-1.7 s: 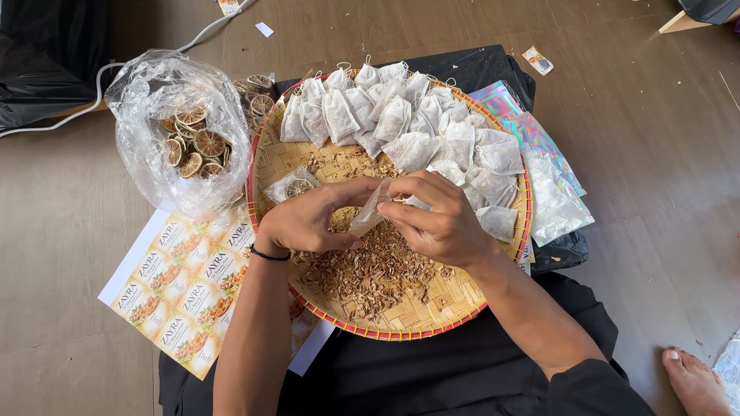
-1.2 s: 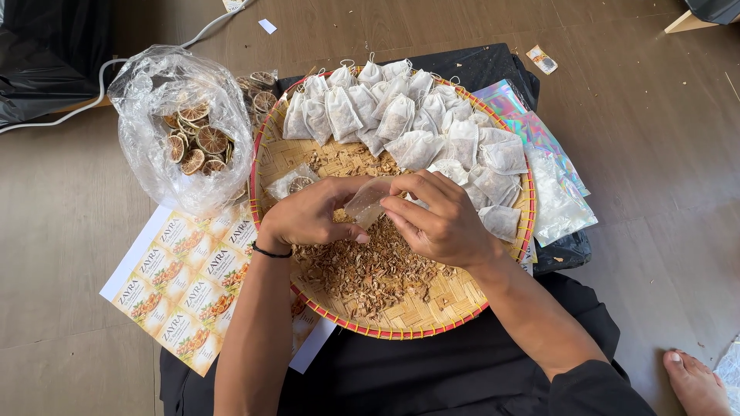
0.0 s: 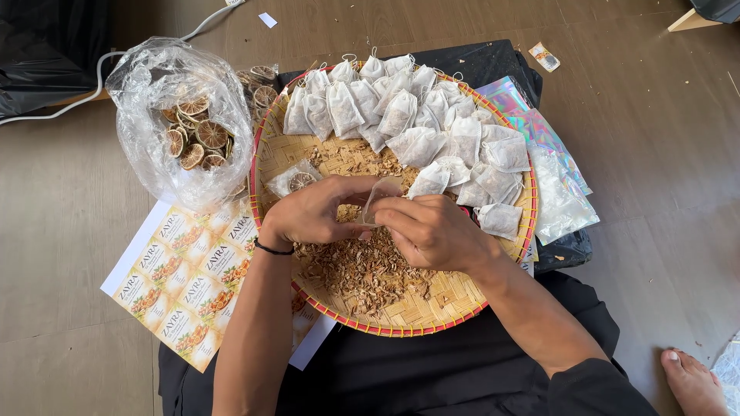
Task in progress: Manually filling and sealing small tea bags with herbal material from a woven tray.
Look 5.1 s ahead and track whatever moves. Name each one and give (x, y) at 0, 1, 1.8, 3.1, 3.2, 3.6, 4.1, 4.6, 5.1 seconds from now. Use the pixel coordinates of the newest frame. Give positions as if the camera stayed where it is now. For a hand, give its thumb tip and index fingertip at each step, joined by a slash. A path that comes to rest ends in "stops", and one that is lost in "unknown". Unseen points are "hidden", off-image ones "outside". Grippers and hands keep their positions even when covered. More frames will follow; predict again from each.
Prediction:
small clear plastic pouch: (379, 201) (379, 203) (376, 201) (376, 184) (375, 188) (361, 204) (360, 201) (362, 201) (366, 205)
white filled tea bag: (416, 146) (416, 146) (416, 146) (416, 146) (416, 146) (416, 146) (416, 146) (420, 157) (409, 184)
left hand: (367, 232)/(401, 198) (366, 227)/(399, 188) (369, 219)/(396, 196) (365, 219)/(377, 170) (362, 217)/(367, 168) (358, 224)/(378, 185) (356, 222)/(375, 181) (357, 222)/(374, 184) (362, 229)/(381, 194)
right hand: (390, 221)/(371, 222) (388, 223)/(391, 227) (385, 221)/(366, 212) (387, 203)/(391, 197) (385, 203)/(392, 199) (384, 215)/(380, 205) (432, 168)/(427, 136) (442, 154)/(436, 146) (425, 178)/(432, 178)

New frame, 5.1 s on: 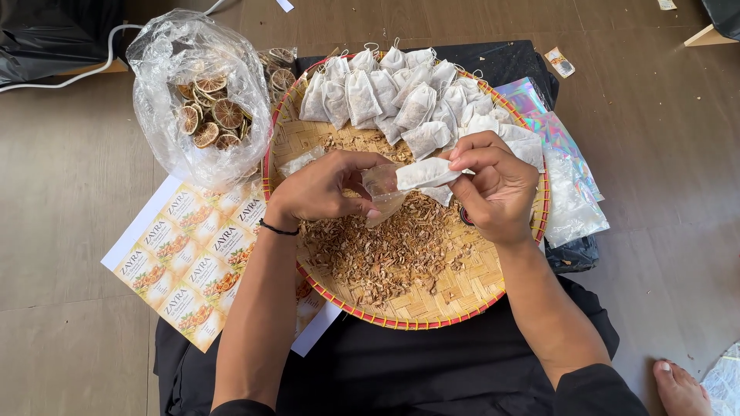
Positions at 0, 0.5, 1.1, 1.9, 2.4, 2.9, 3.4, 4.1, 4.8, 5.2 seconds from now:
white filled tea bag: (427, 174) (407, 187) (408, 179) (404, 183) (410, 178) (401, 183) (399, 187) (396, 197) stops
left hand: (378, 216)/(399, 182) (383, 218)/(405, 181) (386, 220)/(413, 179) (390, 219)/(410, 175) (380, 207)/(406, 178) (381, 204)/(400, 169) (392, 224)/(403, 178) (395, 226)/(408, 177) (391, 213)/(407, 173) (388, 209)/(403, 172)
right hand: (446, 169)/(454, 168) (427, 182)/(425, 179) (424, 183)/(429, 176) (418, 191)/(426, 188) (430, 179)/(427, 174) (424, 182)/(416, 179) (417, 187)/(406, 179) (414, 193)/(393, 192) (409, 199)/(395, 190) (405, 202)/(395, 185)

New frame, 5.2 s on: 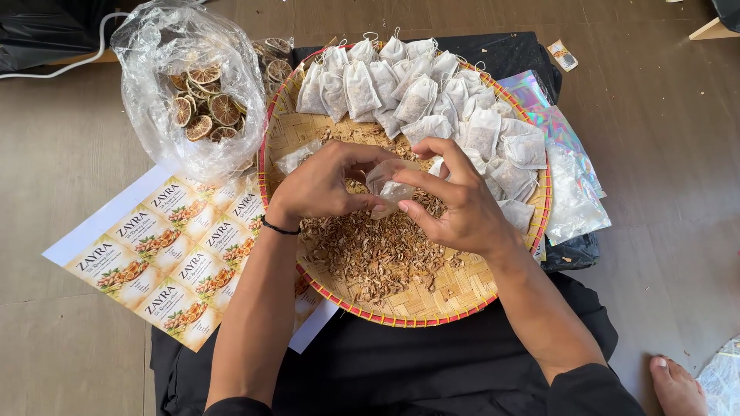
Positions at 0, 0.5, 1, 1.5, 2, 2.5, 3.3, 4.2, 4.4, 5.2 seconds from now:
small clear plastic pouch: (388, 188) (400, 185) (399, 187) (399, 189) (398, 190) (399, 191) (400, 184) (403, 183) (404, 185) (395, 185)
dried citrus slice: hidden hidden hidden hidden hidden hidden (277, 79) (396, 176) (403, 175) (399, 181)
left hand: (386, 207)/(403, 168) (346, 136)/(338, 122) (188, 107)/(180, 73) (227, 131)/(200, 96) (215, 132)/(194, 83) (214, 136)/(201, 101) (263, 86)/(268, 85) (391, 179)/(396, 169) (397, 186)/(399, 176) (400, 179)/(396, 178)
right hand: (404, 200)/(394, 182) (406, 201)/(403, 200) (407, 206)/(404, 195) (410, 206)/(404, 203) (408, 204)/(403, 204) (411, 205)/(404, 203) (409, 202)/(407, 188) (413, 194)/(412, 196) (411, 195)/(417, 193) (413, 194)/(407, 200)

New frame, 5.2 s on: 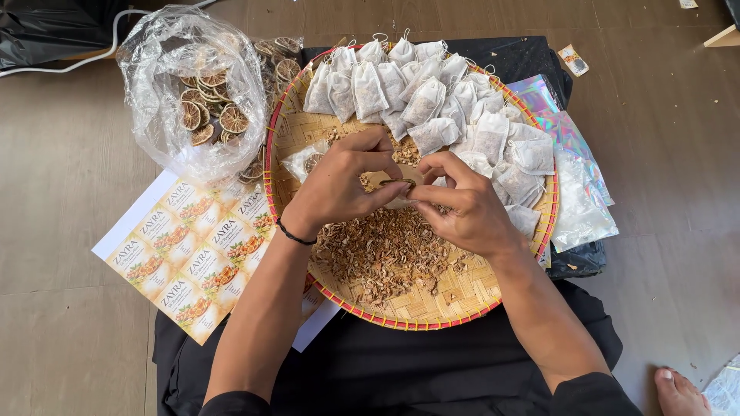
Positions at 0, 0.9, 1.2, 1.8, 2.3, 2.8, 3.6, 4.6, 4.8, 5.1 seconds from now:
white filled tea bag: (398, 202) (397, 205) (398, 205) (398, 205) (403, 201) (402, 197) (402, 195) (411, 189) (411, 188) (405, 193)
left hand: (405, 183)/(400, 182) (400, 184)/(395, 186) (400, 189)/(397, 187) (401, 187)/(402, 187) (398, 195)/(402, 197) (396, 192)/(405, 193) (392, 185)/(415, 141) (400, 184)/(409, 147) (398, 184)/(404, 157) (402, 186)/(406, 163)
right hand: (417, 198)/(411, 204) (417, 197)/(405, 201) (418, 196)/(408, 201) (418, 196)/(408, 201) (418, 195)/(409, 197) (412, 195)/(400, 186) (410, 197)/(399, 183) (417, 192)/(411, 184) (413, 189)/(406, 175) (409, 188)/(396, 177)

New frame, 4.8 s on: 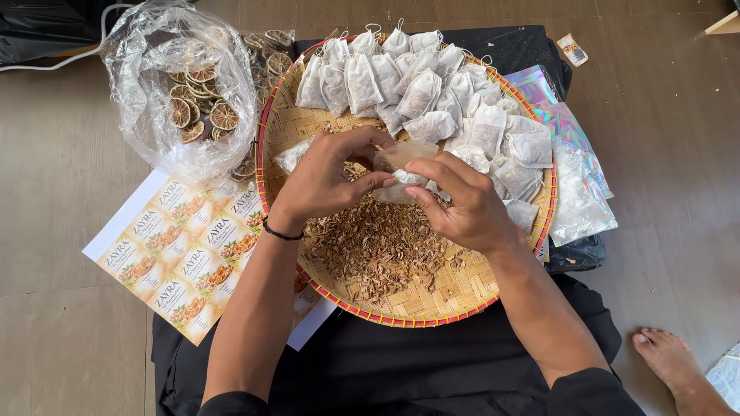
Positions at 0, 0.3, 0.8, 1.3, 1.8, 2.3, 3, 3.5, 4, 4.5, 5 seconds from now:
small clear plastic pouch: (404, 173) (403, 177) (400, 185) (401, 189) (405, 193) (411, 190) (402, 197) (403, 201) (403, 204) stops
white filled tea bag: (405, 184) (399, 189) (399, 193) (400, 197) (405, 198) (409, 197) (402, 201) (403, 204) (403, 208) stops
left hand: (392, 180)/(397, 152) (395, 182)/(399, 158) (400, 181)/(408, 161) (398, 180)/(405, 166) (389, 178)/(405, 173) (395, 191)/(410, 170) (388, 179)/(405, 175) (391, 181)/(411, 176) (389, 182)/(408, 178) (378, 187)/(403, 186) (374, 185)/(400, 191)
right hand: (407, 185)/(400, 170) (402, 184)/(389, 173) (409, 184)/(393, 178) (414, 182)/(400, 173) (418, 176)/(406, 174) (418, 179)/(413, 181) (419, 182)/(416, 155) (422, 184)/(410, 174) (427, 180)/(413, 177) (424, 184)/(407, 185) (425, 188)/(408, 199)

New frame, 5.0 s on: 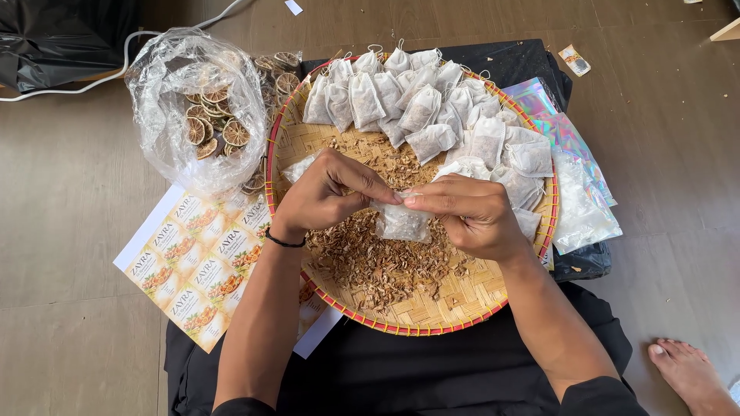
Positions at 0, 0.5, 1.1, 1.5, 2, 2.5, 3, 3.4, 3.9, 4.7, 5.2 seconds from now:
small clear plastic pouch: (404, 218) (406, 218) (407, 217) (408, 213) (407, 213) (407, 213) (404, 213) (403, 211) (410, 207) (404, 193) (381, 177)
white filled tea bag: (404, 222) (406, 221) (407, 220) (408, 215) (407, 215) (407, 215) (404, 214) (403, 212) (410, 209) (404, 196) (381, 178)
left hand: (376, 195)/(401, 201) (379, 200)/(402, 205) (375, 203)/(403, 207) (385, 215)/(405, 205) (397, 210)/(401, 199) (393, 205)/(391, 204) (393, 203)/(391, 207) (391, 200)/(389, 204) (395, 201)/(395, 198) (345, 161)/(343, 150) (335, 180)/(331, 145)
right hand: (425, 198)/(409, 208) (433, 193)/(413, 204) (420, 205)/(412, 208) (419, 202)/(415, 200) (420, 204)/(415, 199) (425, 206)/(412, 194) (427, 199)/(419, 203) (424, 199)/(420, 200) (425, 200)/(424, 197) (420, 196)/(420, 191) (396, 187)/(387, 177)

